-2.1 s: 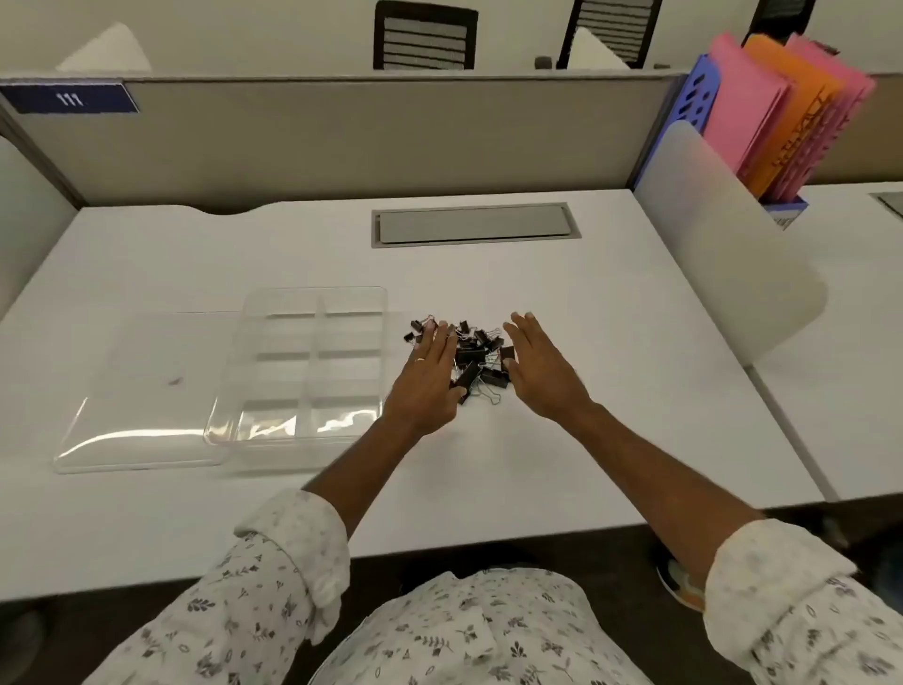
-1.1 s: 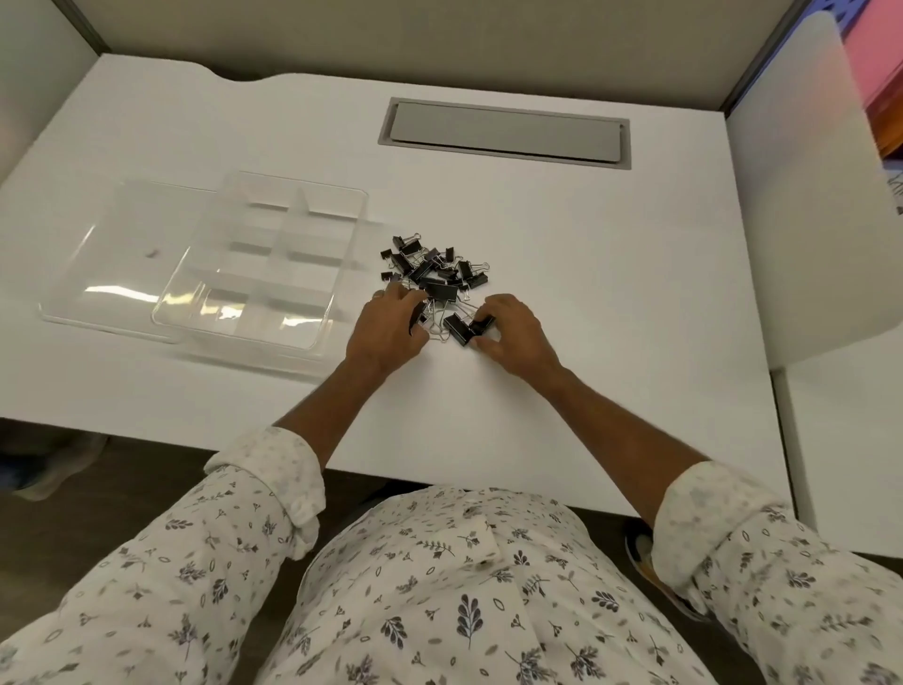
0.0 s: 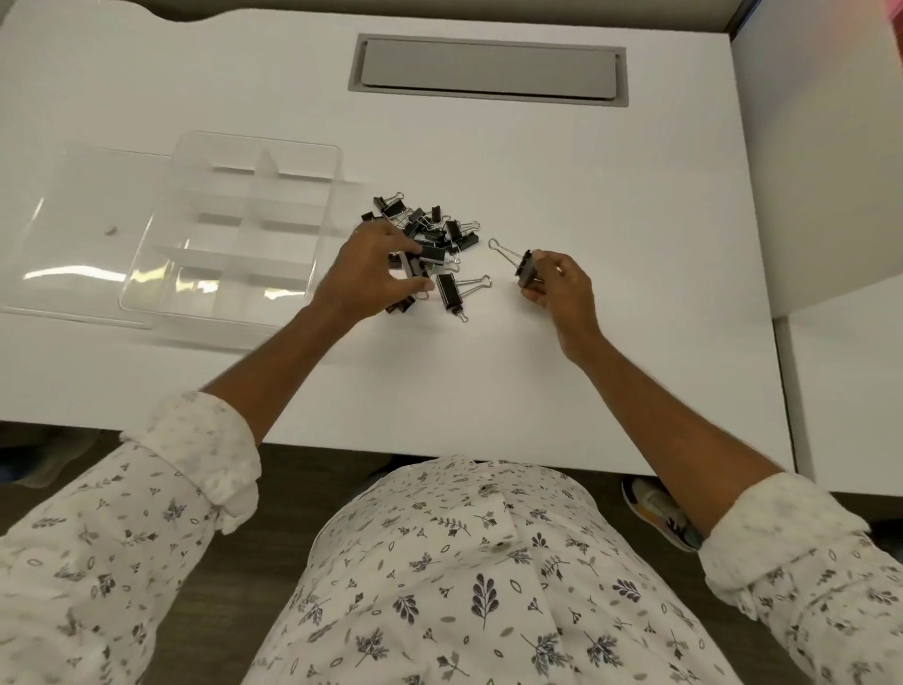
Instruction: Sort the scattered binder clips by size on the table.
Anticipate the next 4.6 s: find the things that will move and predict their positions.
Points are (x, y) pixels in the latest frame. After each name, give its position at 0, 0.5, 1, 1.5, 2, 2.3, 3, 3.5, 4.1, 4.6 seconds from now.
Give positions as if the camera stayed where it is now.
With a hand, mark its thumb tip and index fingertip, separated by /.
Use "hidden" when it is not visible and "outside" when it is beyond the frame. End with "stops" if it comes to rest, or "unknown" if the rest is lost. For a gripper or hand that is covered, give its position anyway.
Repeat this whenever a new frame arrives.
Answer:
large black binder clip: (528, 268) (612, 298) (601, 338) stops
large black binder clip: (430, 253) (538, 298) (546, 326) stops
large black binder clip: (401, 302) (401, 302) (401, 302) (401, 302) (373, 289) (374, 271) (540, 276) stops
large black binder clip: (449, 292) (449, 292) (449, 292) (449, 292) (440, 276) (518, 239) (600, 273) (601, 265) (593, 268) (578, 259)
left hand: (435, 290)/(421, 254) (557, 323)/(537, 294) (555, 354)/(540, 312) (408, 324)/(381, 288) (390, 302)/(373, 271) (405, 276)/(375, 247) (540, 297)/(544, 267) (531, 286)/(548, 245) (517, 290)/(521, 254) (427, 338)/(401, 295)
right hand: (540, 257)/(533, 265) (597, 314)/(619, 287) (586, 351)/(604, 321) (484, 316)/(479, 285) (435, 292)/(442, 255) (505, 219)/(521, 233) (589, 253)/(616, 270) (590, 258)/(614, 262) (591, 251)/(606, 251) (497, 260)/(473, 239)

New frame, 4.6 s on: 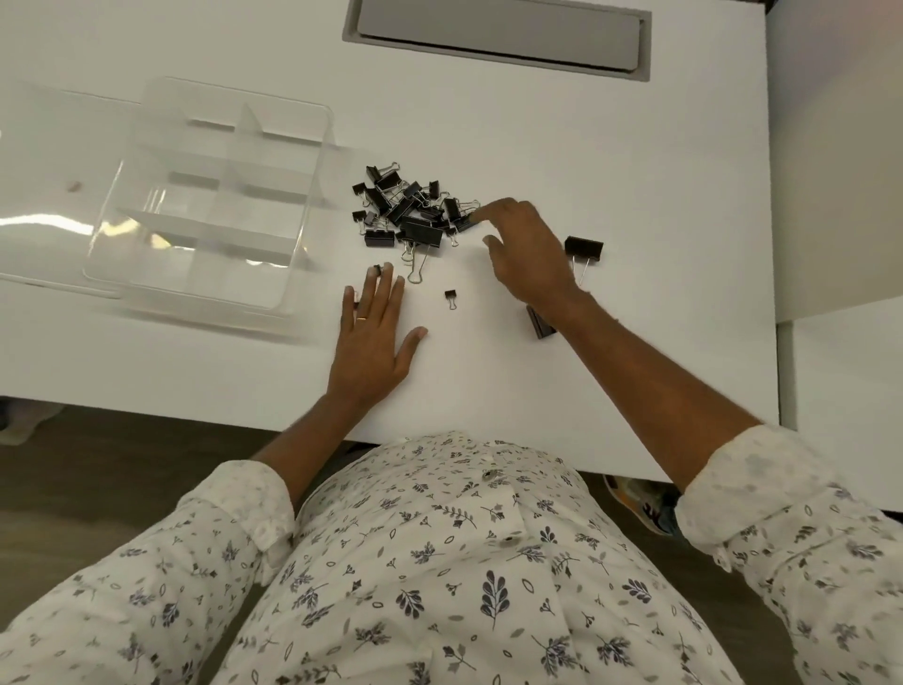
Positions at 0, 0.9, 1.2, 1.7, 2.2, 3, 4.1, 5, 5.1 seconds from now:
large black binder clip: (420, 233) (572, 260) (638, 283) (631, 286) stops
medium black binder clip: hidden hidden hidden hidden hidden (376, 183) (511, 165) (511, 173) (511, 173)
medium black binder clip: hidden hidden hidden hidden (423, 238) (435, 235) (578, 174) (566, 177) (566, 177)
left hand: (417, 325)/(391, 277) (406, 320)/(381, 276) (410, 318)/(394, 276) (410, 251)/(405, 226) (388, 262)/(384, 238) (365, 189)/(369, 176) (513, 168)/(506, 159) (387, 205)/(397, 176) (390, 219)/(401, 195)
right hand: (495, 246)/(471, 221) (566, 283)/(573, 246) (629, 310)/(637, 271) (583, 265)/(578, 249) (459, 245)/(422, 218) (428, 245)/(434, 215) (549, 185)/(574, 173) (450, 236)/(451, 224) (441, 257)/(434, 243)

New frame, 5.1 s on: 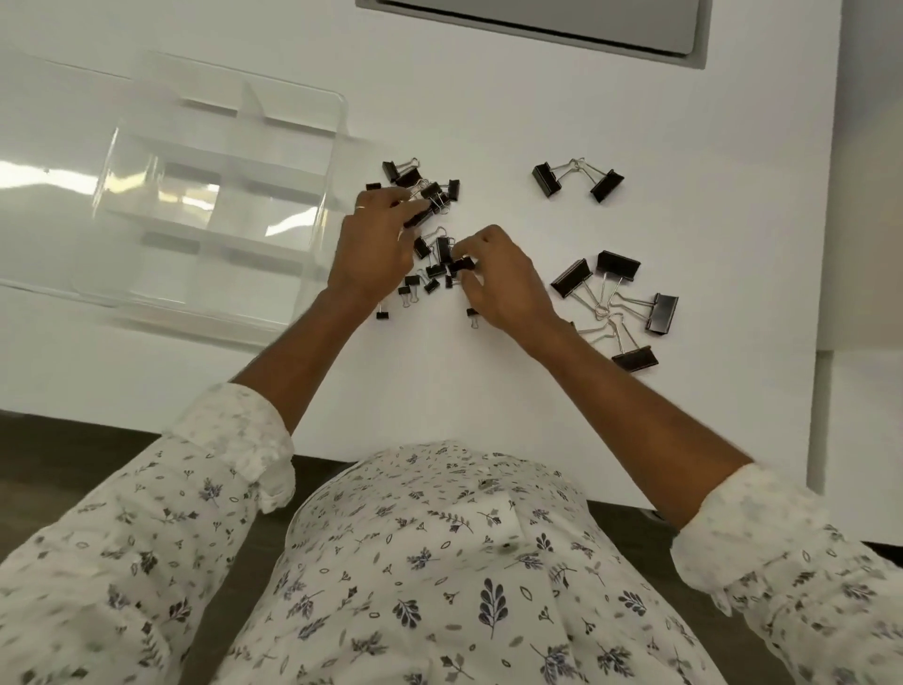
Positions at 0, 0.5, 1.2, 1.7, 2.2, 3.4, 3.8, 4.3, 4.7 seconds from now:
medium black binder clip: hidden hidden (395, 234) (404, 242) (398, 243) (540, 151) stops
medium black binder clip: hidden hidden (423, 241) (446, 245) (463, 253) (578, 193) stops
left hand: (409, 229)/(421, 202) (396, 241)/(394, 194) (394, 244)/(392, 225) (418, 251)/(397, 232) (416, 244)/(391, 237) (529, 155)/(544, 142) (521, 155)/(529, 126) (400, 279)/(395, 246) (392, 309)/(377, 268)
right hand: (464, 274)/(456, 256) (455, 272)/(469, 262) (406, 257)/(424, 240) (429, 266)/(448, 239) (452, 271)/(468, 250) (556, 189)/(593, 192) (561, 197)/(584, 191) (469, 259)/(476, 244) (460, 292)/(459, 272)

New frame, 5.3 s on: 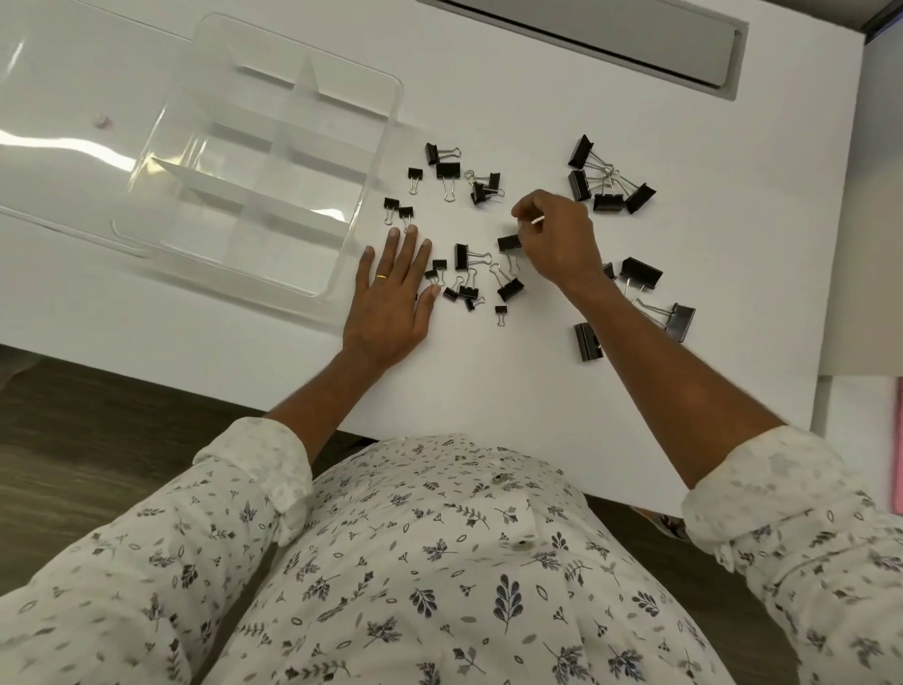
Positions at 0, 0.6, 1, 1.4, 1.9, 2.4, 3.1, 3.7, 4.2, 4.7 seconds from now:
mid-small black binder clip: (461, 257) (461, 257) (461, 257) (455, 257) (444, 245) (432, 270) (470, 349) stops
mid-small black binder clip: (509, 243) (506, 243) (503, 243) (492, 250) (521, 260) (499, 280) (527, 362) (512, 362) stops
mid-small black binder clip: (511, 290) (511, 290) (511, 290) (511, 290) (511, 290) (511, 290) (511, 290) (511, 290) (483, 266) (514, 303)
small black binder clip: (481, 191) (469, 215) (484, 218) stops
left hand: (429, 284)/(419, 239) (434, 278)/(419, 242) (434, 276)/(420, 242) (460, 265)/(456, 237) (455, 250)/(452, 232) (443, 279)/(444, 262) (480, 359)/(474, 335) (447, 320)/(447, 301) (426, 286)/(438, 265) (432, 287)/(445, 253)
right hand: (528, 222)/(516, 214) (476, 223)/(462, 217) (509, 240)/(500, 223) (485, 267)/(489, 241) (518, 271)/(523, 260) (499, 293)/(511, 285) (526, 358)/(541, 359) (517, 344)/(514, 328) (495, 280)/(481, 266) (532, 309)/(509, 286)

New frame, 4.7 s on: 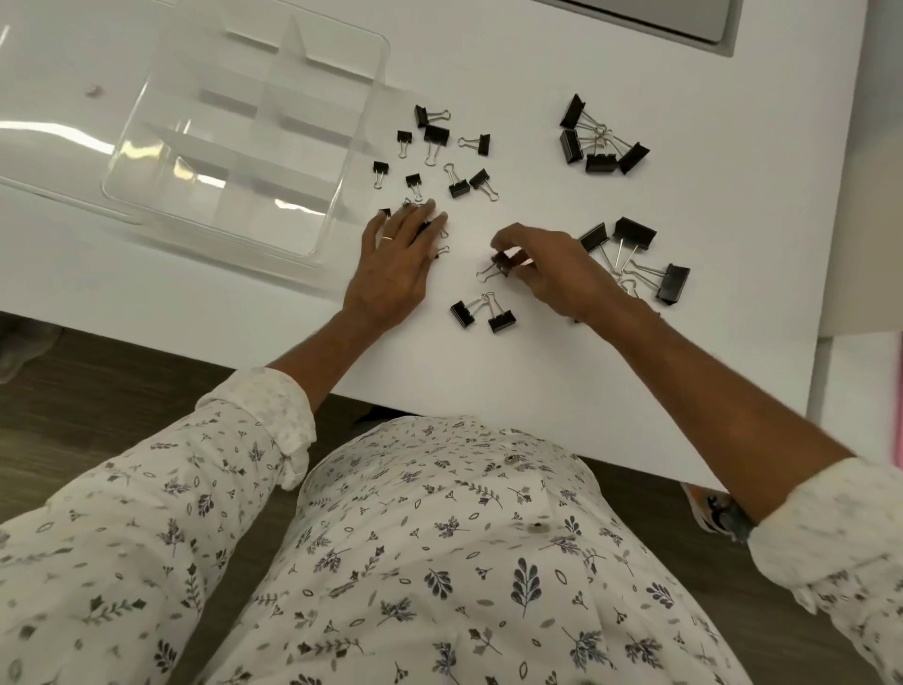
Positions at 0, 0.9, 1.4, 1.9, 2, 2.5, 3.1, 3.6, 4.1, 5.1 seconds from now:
mid-small black binder clip: (436, 136) (436, 136) (449, 149) (461, 162) (482, 179) (526, 294) stops
small black binder clip: (420, 116) (420, 116) (420, 116) (420, 116) (420, 116) (420, 116) (420, 116) (420, 116) (440, 107) (464, 271)
small black binder clip: (480, 178) (471, 181) (451, 183) stops
left hand: (422, 248)/(435, 215) (430, 239)/(411, 193) (434, 239)/(411, 190) (436, 245)/(414, 198) (436, 241)/(414, 195) (431, 238)/(413, 192) (428, 234)/(399, 188) (433, 234)/(405, 189) (433, 234)/(405, 190) (411, 233)/(409, 207)
right hand: (522, 269)/(498, 246) (478, 194)/(463, 178) (474, 157)/(427, 128) (464, 172)/(455, 149) (476, 188)/(475, 164) (524, 305)/(521, 284) (475, 205)/(477, 189) (462, 123)/(428, 107) (427, 119)/(436, 107) (537, 282)/(528, 273)

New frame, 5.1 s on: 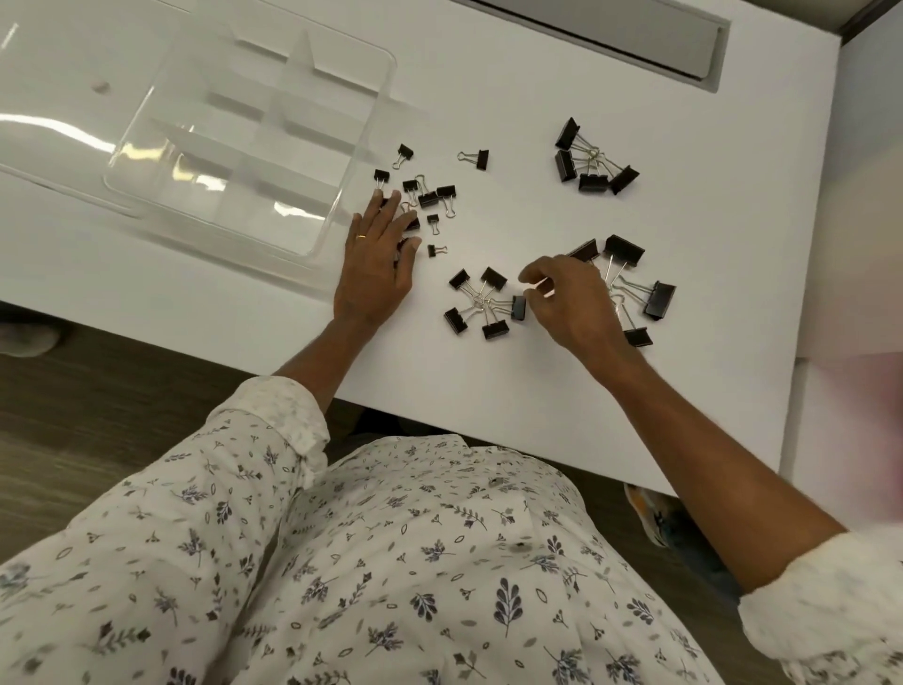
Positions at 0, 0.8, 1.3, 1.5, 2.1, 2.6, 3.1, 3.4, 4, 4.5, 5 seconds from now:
small black binder clip: (459, 278) (459, 286) (488, 244) (475, 240) (494, 240) (517, 221) (524, 230) (523, 231) (521, 233) (508, 226) (508, 226)
small black binder clip: (446, 192) (446, 192) (446, 192) (446, 192) (446, 192) (471, 197) (480, 204) (478, 203) (489, 192) stops
small black binder clip: (427, 199) (427, 199) (427, 199) (427, 199) (427, 199) (435, 197) (443, 195) (447, 193) (461, 196) stops
small black binder clip: (483, 160) (483, 160) (483, 160) (483, 160) (483, 160) (483, 160) (483, 160) (483, 160) (483, 160) (483, 160) (508, 150)
left hand: (408, 238)/(408, 214) (402, 257)/(404, 235) (399, 256)/(388, 215) (394, 252)/(385, 222) (418, 220)/(416, 197) (453, 196)/(472, 186) (456, 197)/(446, 177) (446, 203)/(457, 183) (455, 213)/(481, 168) (451, 191)/(448, 155) (420, 214)/(417, 180)
right hand: (530, 292)/(521, 282) (473, 291)/(481, 289) (512, 260)/(509, 252) (496, 249)/(495, 244) (525, 219)/(505, 216) (502, 225)/(510, 212) (523, 239)/(507, 206) (494, 211)/(485, 208) (521, 243)/(516, 230) (506, 168)/(500, 155) (503, 162)/(504, 154)

